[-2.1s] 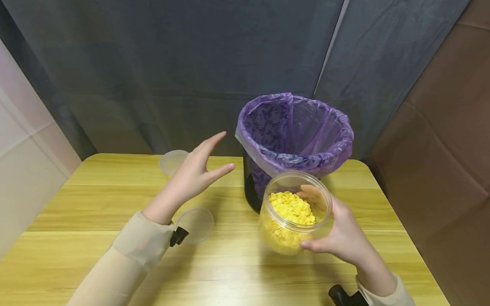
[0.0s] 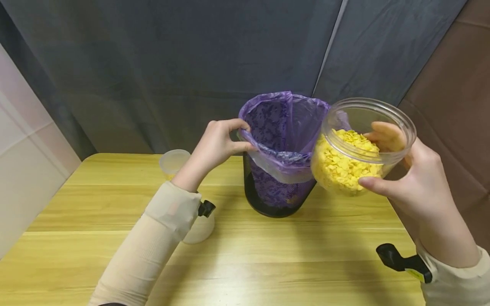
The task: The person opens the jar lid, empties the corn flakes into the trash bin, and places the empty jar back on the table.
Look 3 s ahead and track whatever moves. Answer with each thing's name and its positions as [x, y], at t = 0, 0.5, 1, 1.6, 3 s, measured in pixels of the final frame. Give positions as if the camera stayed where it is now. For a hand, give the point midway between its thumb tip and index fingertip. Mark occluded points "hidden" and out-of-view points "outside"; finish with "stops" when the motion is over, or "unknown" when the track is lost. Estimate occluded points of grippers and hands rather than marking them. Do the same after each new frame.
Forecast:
clear plastic jar: [362, 146] [367, 123] [363, 102] [357, 90] [350, 78]
right hand: [354, 154] [358, 129] [356, 109] [351, 99] [346, 85]

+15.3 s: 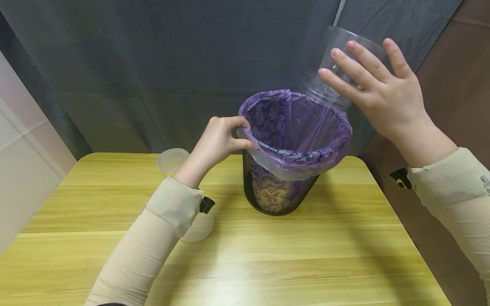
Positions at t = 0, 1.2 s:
clear plastic jar: [343, 69] [333, 80]
right hand: [329, 72] [320, 80]

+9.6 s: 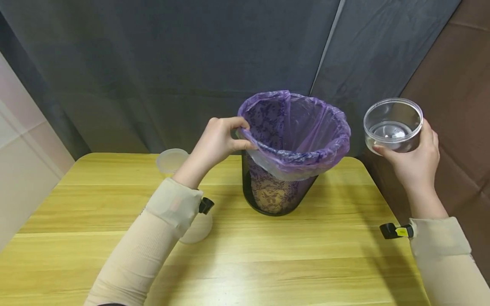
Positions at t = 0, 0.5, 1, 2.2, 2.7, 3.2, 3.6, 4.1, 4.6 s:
clear plastic jar: [392, 128] [384, 143] [375, 156] [354, 184] stops
left hand: [242, 140] [242, 141] [242, 141] [242, 140] [242, 140] [242, 141] [243, 130] [233, 133] [210, 140]
right hand: [381, 131] [376, 145] [365, 159] [345, 185] [342, 190] [343, 191] [343, 192] [349, 192] [352, 188]

